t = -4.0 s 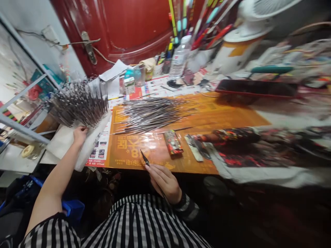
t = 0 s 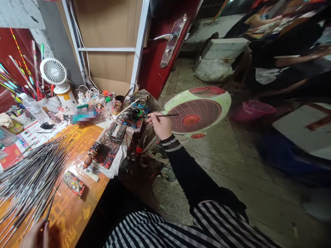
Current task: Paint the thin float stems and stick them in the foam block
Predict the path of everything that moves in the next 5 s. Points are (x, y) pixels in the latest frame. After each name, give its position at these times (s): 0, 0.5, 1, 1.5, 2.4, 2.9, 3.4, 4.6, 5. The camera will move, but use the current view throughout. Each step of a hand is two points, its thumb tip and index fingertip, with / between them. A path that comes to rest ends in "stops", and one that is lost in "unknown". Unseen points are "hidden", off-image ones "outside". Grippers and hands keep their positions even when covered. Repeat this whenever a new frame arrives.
thin dark paintbrush: (162, 116) (160, 121) (159, 122) (144, 173) (109, 227) (107, 230) outside outside (101, 230)
thin dark float stem: hidden hidden (54, 211) (55, 216) (54, 219) (55, 220) (56, 224) (56, 225) (56, 221)
right hand: (151, 113)/(148, 116) (148, 119)/(145, 120) (150, 118)/(147, 119) (137, 168)/(131, 163) (100, 220)/(90, 220) (99, 224)/(88, 225) outside outside (94, 221)/(83, 221)

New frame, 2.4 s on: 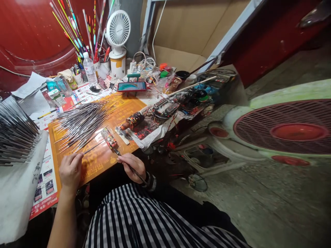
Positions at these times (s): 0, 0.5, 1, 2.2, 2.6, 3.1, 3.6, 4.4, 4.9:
thin dark paintbrush: (132, 169) (129, 170) (109, 183) (110, 181) (123, 169) (123, 167) (123, 167) (123, 167) (128, 173)
right hand: (125, 163)/(119, 158) (123, 166)/(117, 160) (106, 178)/(97, 173) (108, 177)/(100, 173) (119, 163)/(113, 157) (117, 163)/(112, 156) (117, 161)/(112, 154) (118, 162)/(112, 154) (120, 166)/(115, 161)

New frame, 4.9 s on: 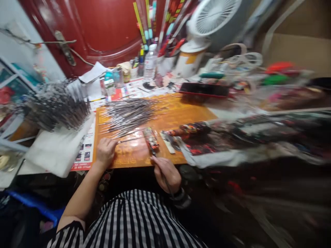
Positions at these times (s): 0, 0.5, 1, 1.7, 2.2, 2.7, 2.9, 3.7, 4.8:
thin dark paintbrush: (163, 176) (160, 175) (158, 172) (161, 176) (162, 178) (161, 173) (162, 172) (165, 147) (139, 172)
thin dark float stem: (128, 141) (63, 136) (55, 127) (54, 126) hidden hidden hidden hidden hidden
thin dark float stem: hidden hidden hidden hidden hidden (125, 133) (125, 132) (126, 135) (129, 141)
left hand: (115, 144)/(117, 143) (71, 141)/(71, 142) (60, 134)/(61, 135) (62, 128)/(61, 130) unknown
right hand: (156, 166)/(153, 158) (154, 167)/(153, 163) (154, 168)/(152, 165) (154, 169)/(151, 165) (154, 169)/(152, 164) (156, 166)/(152, 159) (156, 165)/(153, 157) (161, 146)/(162, 134) (136, 169)/(133, 160)

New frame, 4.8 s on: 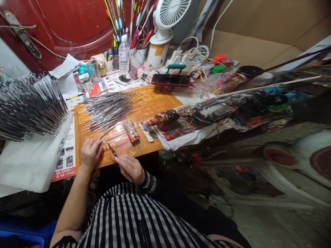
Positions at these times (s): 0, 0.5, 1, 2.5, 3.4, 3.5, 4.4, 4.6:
thin dark paintbrush: (124, 169) (121, 168) (123, 170) (142, 162) (144, 169) (144, 168) (146, 166) (152, 164)
thin dark float stem: (112, 138) (113, 139) (112, 139) (113, 137) (27, 135) (27, 133) hidden hidden
left hand: (101, 144)/(103, 142) (102, 145)/(103, 143) (101, 144)/(103, 142) (101, 144)/(103, 141) (32, 141)/(33, 143) (31, 139)/(33, 142) (94, 144)/(94, 143) (96, 139)/(96, 139)
right hand: (121, 165)/(117, 158) (117, 165)/(112, 157) (121, 166)/(115, 159) (136, 154)/(134, 146) (137, 160)/(136, 156) (137, 160)/(136, 157) (139, 158)/(136, 151) (146, 157)/(143, 149)

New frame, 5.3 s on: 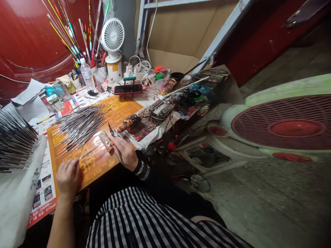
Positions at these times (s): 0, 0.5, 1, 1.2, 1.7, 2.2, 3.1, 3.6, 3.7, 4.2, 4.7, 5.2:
thin dark paintbrush: (117, 147) (120, 172) (104, 184) (103, 185) (106, 185) (122, 173) (121, 170) (125, 176) (124, 176) (123, 177) (124, 177) (126, 174)
thin dark float stem: (88, 153) (91, 154) (92, 155) (92, 156) (91, 155) (92, 154) (92, 153) (76, 159) (48, 167) outside hidden hidden
left hand: (78, 164)/(79, 159) (80, 164)/(82, 160) (81, 166)/(83, 162) (81, 166)/(83, 163) (81, 165)/(83, 163) (80, 165)/(82, 161) (81, 164)/(82, 161) (63, 173)/(66, 171) (45, 180)/(48, 178) (6, 184)/(7, 185) (21, 183)/(22, 184) (76, 152)/(77, 154)
right hand: (115, 147)/(110, 136) (114, 166)/(108, 159) (102, 183)/(93, 177) (101, 182)/(92, 177) (105, 181)/(96, 176) (117, 167)/(111, 160) (116, 165)/(110, 158) (119, 170)/(114, 167) (119, 170)/(114, 168) (119, 172)/(113, 170) (118, 170)/(113, 165) (120, 168)/(113, 163)

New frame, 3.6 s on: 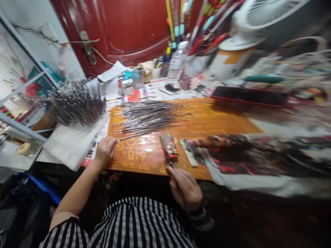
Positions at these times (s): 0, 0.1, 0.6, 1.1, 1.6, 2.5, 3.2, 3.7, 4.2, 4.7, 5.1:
thin dark paintbrush: (178, 187) (177, 186) (176, 186) (178, 187) (183, 186) (191, 159) (193, 162) (176, 181) stops
thin dark float stem: (129, 138) (107, 132) (74, 123) hidden hidden hidden hidden hidden hidden hidden hidden
thin dark float stem: hidden hidden hidden hidden (141, 129) (144, 139) (144, 141) stops
left hand: (115, 143)/(117, 143) (101, 140)/(102, 140) (77, 127)/(77, 129) (85, 132)/(85, 134) (129, 133)/(128, 135) (130, 142)/(134, 140) (131, 144)/(134, 141) stops
right hand: (171, 176)/(170, 169) (170, 176)/(170, 170) (170, 177)/(170, 172) (170, 175)/(171, 167) (175, 176)/(173, 166) (187, 156)/(188, 142) (185, 159)/(189, 146) (170, 170)/(170, 160) (170, 169)/(170, 158) (171, 171)/(171, 159) (170, 170)/(168, 158)

